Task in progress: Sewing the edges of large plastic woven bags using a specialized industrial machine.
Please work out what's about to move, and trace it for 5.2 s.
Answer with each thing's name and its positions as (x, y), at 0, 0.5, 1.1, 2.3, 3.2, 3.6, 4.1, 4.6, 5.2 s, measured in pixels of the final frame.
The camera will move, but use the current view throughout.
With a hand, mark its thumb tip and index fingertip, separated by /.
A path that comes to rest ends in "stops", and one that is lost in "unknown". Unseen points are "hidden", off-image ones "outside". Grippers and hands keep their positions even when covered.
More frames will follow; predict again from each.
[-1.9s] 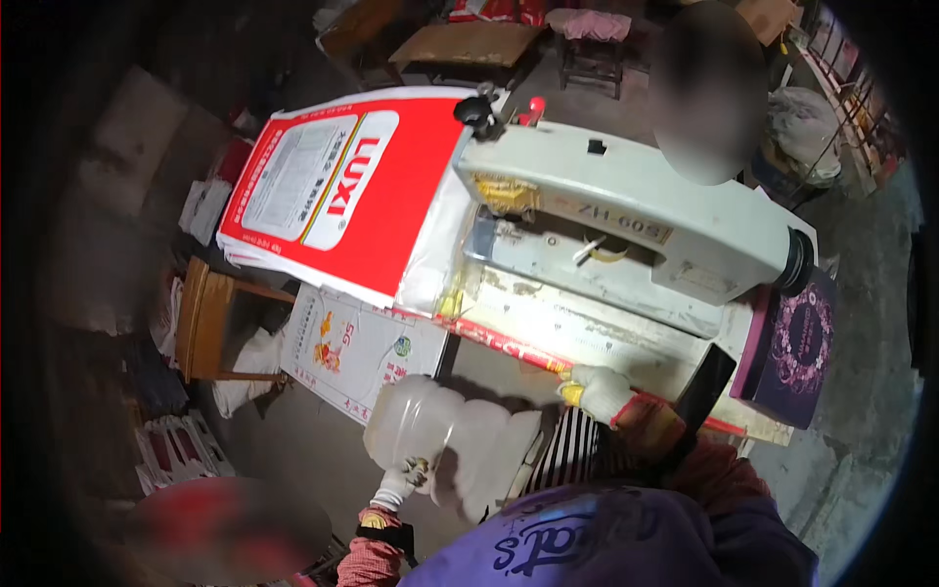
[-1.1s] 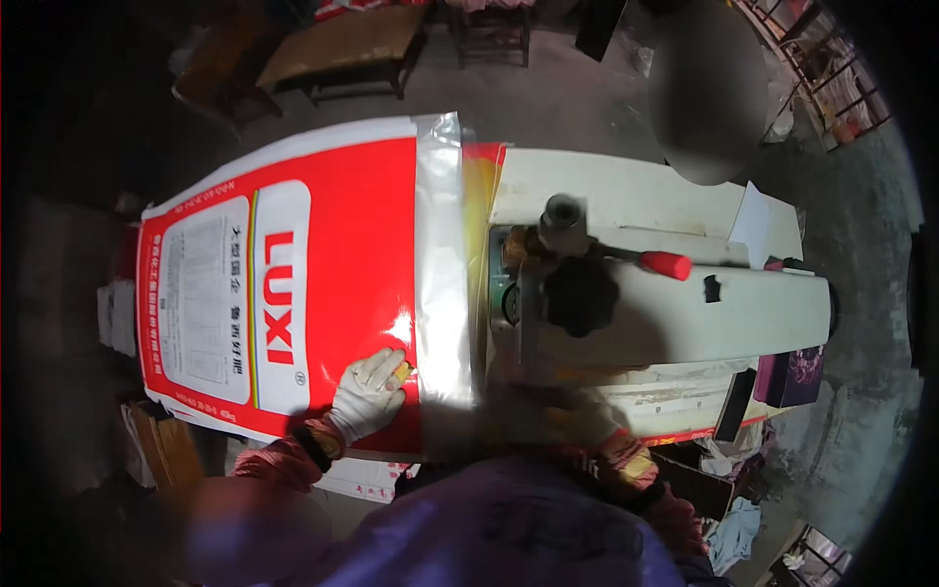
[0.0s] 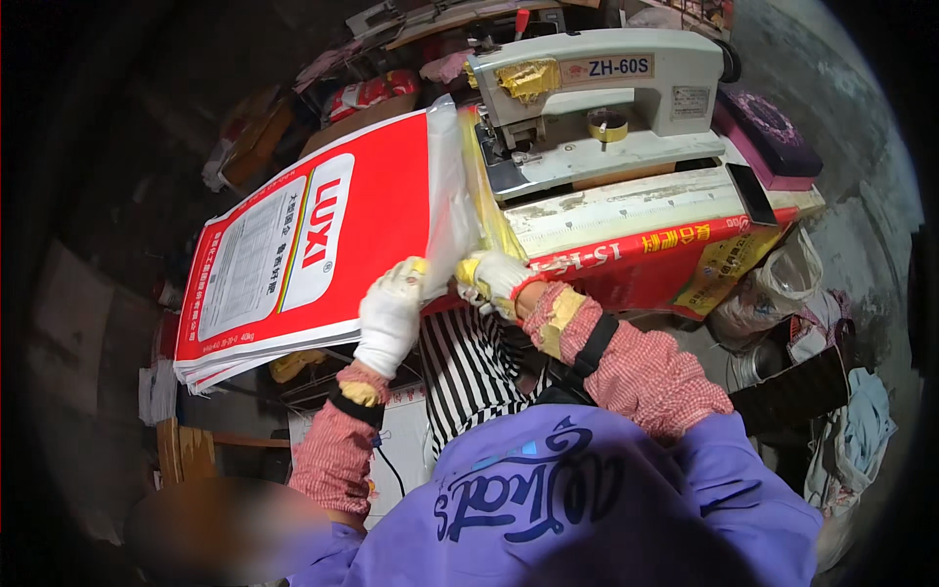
red and white LUXI woven bag: (326, 242) (337, 237) (342, 249) (333, 260) (334, 297) (339, 302) (353, 276) (378, 281) (360, 298)
left hand: (414, 295)/(419, 265) (460, 265)/(440, 261) (470, 274)/(452, 262) (321, 285)/(332, 284) (428, 173)/(433, 170) (426, 135)/(424, 133) (416, 21)/(405, 22) (415, 26)/(408, 28) (398, 28)/(392, 27)
right hand: (455, 270)/(454, 279) (524, 319)/(538, 329) (481, 217)/(480, 220) (386, 380)/(386, 381) (368, 217)/(377, 198) (379, 243)/(386, 243) (409, 300)/(401, 300) (511, 222)/(538, 189) (454, 209)/(459, 203)

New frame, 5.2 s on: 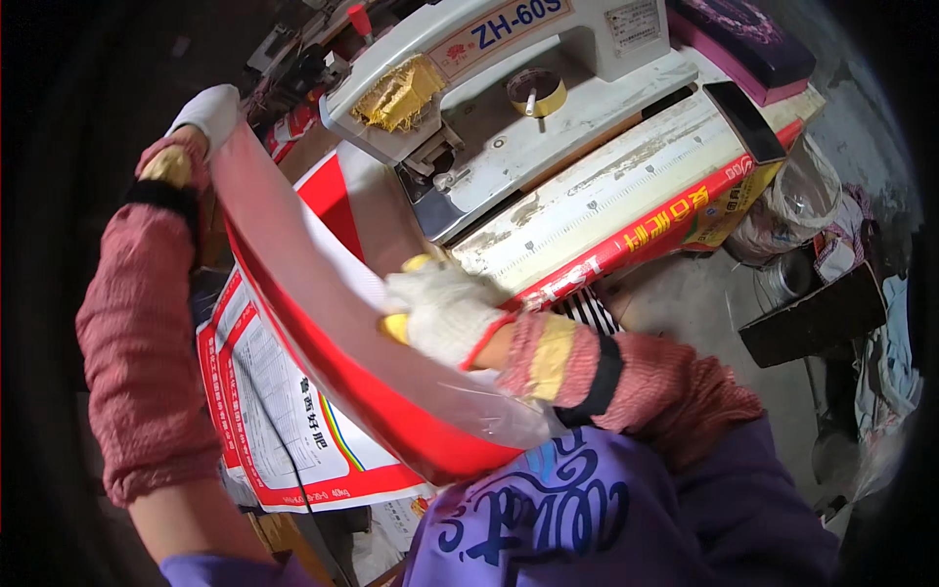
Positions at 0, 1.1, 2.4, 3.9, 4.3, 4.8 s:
red and white LUXI woven bag: (359, 374) (410, 353) (374, 284) (346, 318) (347, 305) (315, 250)
left hand: (243, 109)/(239, 109) (405, 192)/(401, 200) (481, 376)/(491, 331) (489, 442)/(490, 430) (478, 429)/(484, 421) (364, 370)/(371, 352)
right hand: (390, 315)/(395, 299) (560, 359)/(561, 334) (443, 223)/(441, 220) (453, 286)/(474, 232) (484, 289)/(480, 252) (439, 234)/(452, 203)

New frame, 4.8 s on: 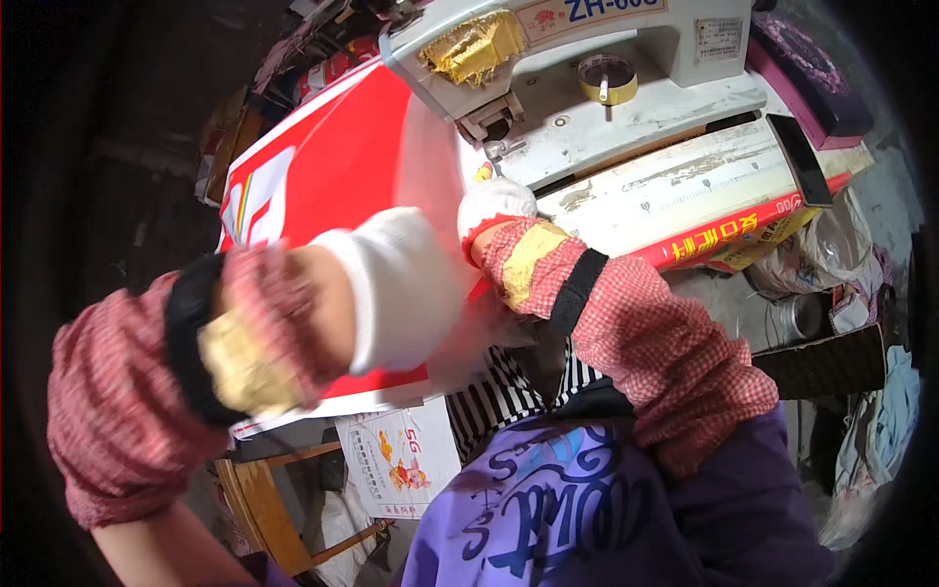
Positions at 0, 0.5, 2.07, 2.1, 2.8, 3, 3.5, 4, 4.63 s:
red and white LUXI woven bag: (345, 198) (342, 200) (371, 280) (373, 277) (399, 276) (375, 250) (369, 258) (364, 246) (300, 182)
left hand: (385, 340)/(394, 319) (504, 371)/(472, 340) (429, 244)/(422, 231) (413, 238)/(398, 223) (478, 254)/(500, 214) (455, 353)/(473, 329) (471, 310)/(491, 271) (441, 399)/(430, 388) (449, 180)/(449, 177)
right hand: (476, 203)/(496, 174) (479, 215)/(487, 200) (470, 240)/(478, 237) (470, 242)/(478, 239) (512, 276)/(520, 260) (525, 310)/(531, 266) (513, 246)/(515, 261) (510, 268)/(518, 279) (474, 204)/(465, 225)

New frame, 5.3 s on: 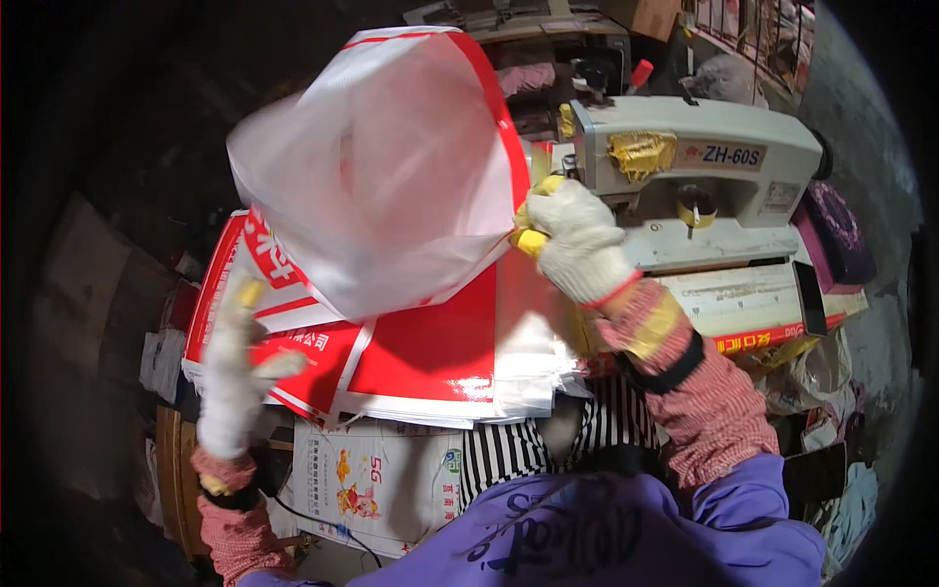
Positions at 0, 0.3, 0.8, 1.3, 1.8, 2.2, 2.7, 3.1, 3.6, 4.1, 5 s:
red and white LUXI woven bag: (359, 227) (395, 221) (358, 266) (386, 317) (425, 308) (452, 311) (460, 319) (431, 329) (421, 336) (419, 339) (450, 316)
white pen: (695, 216) (695, 216) (695, 216) (695, 216) (695, 216) (715, 257) (631, 379) (607, 323) (575, 324) (561, 337) (717, 251)
left hand: (287, 344)/(259, 281) (260, 302)/(261, 299) (214, 372)/(200, 341) (210, 445)/(217, 435) (287, 344)/(294, 321) (504, 444)/(501, 377) (540, 434)/(532, 402) (510, 413)/(502, 396) (516, 374)/(507, 343) (518, 372)/(510, 350) (459, 418)/(454, 382)
right hand: (523, 232)/(525, 222) (655, 168)/(649, 138) (573, 312)/(568, 306) (583, 401)/(589, 399) (698, 228)/(708, 204) (703, 272)/(707, 256) (561, 423)/(554, 394) (576, 330)/(569, 331) (538, 346)/(545, 338) (532, 356)/(540, 343) (693, 241)/(694, 229)

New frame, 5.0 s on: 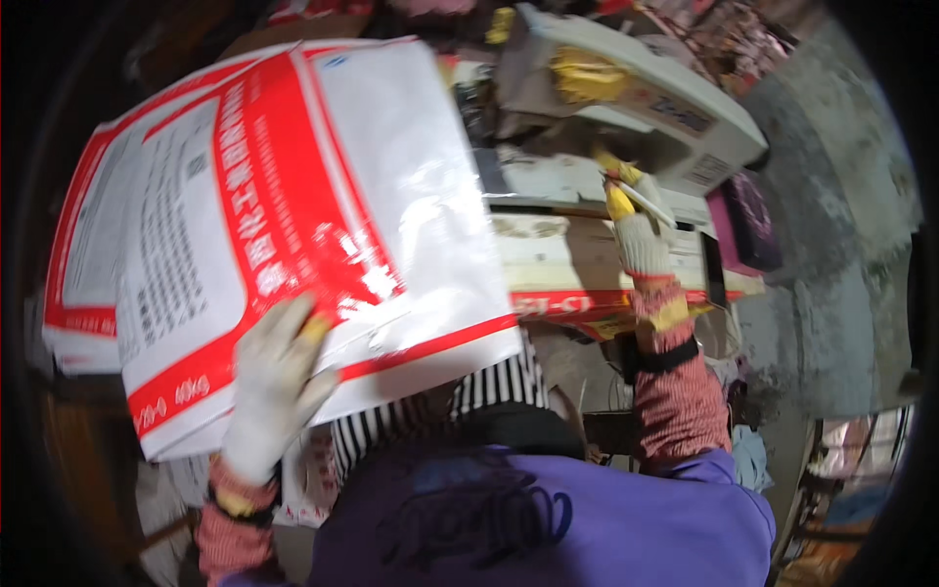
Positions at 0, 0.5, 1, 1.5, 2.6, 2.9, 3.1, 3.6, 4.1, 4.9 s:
red and white LUXI woven bag: (315, 235) (315, 223) (233, 217) (216, 332) (194, 387) (208, 459) (225, 449) (258, 443) (265, 460) (265, 460)
red and white LUXI woven bag: (88, 227) (88, 227) (88, 227) (88, 227) (88, 227) (88, 227) (88, 227) (88, 227) (88, 227) (275, 188)
white pen: (640, 201) (600, 156) stops
left hand: (327, 370)/(319, 324) (191, 389)/(191, 355) unknown
right hand: (614, 185)/(616, 174) (617, 148)/(618, 145) (520, 278)/(505, 265) (399, 390)/(389, 375) (414, 266)/(387, 278) (298, 356)/(309, 364) (301, 351)/(307, 350) (333, 376)/(328, 381) (401, 267)/(379, 271) (395, 257)/(398, 243)

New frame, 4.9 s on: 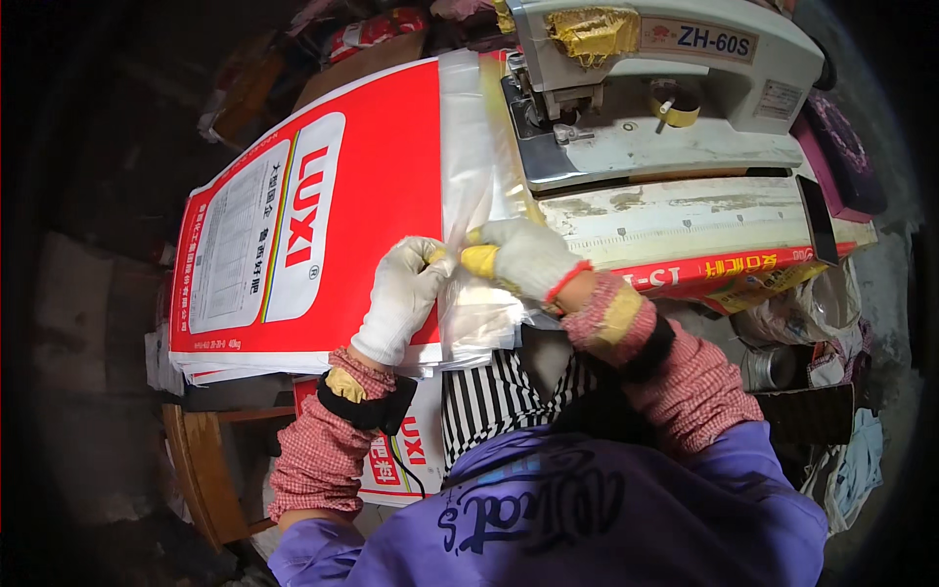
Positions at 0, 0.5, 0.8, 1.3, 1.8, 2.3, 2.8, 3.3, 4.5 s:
red and white LUXI woven bag: (337, 227) (322, 225) (322, 252) (313, 263) (330, 288) (344, 261) (371, 272) (368, 278) (443, 318)
left hand: (448, 257)/(444, 261) (353, 224)/(352, 234) (348, 299)/(341, 301) (368, 494)/(366, 488) (442, 169)/(444, 172) (390, 16)/(379, 17) outside outside (485, 107)/(498, 100)
right hand: (469, 261)/(474, 245) (468, 242)/(485, 233) (412, 428)/(415, 419) (401, 201)/(403, 197) (371, 216)/(368, 194) (356, 343)/(353, 335) (518, 251)/(531, 222) (488, 256)/(506, 258) (617, 336)/(615, 331)

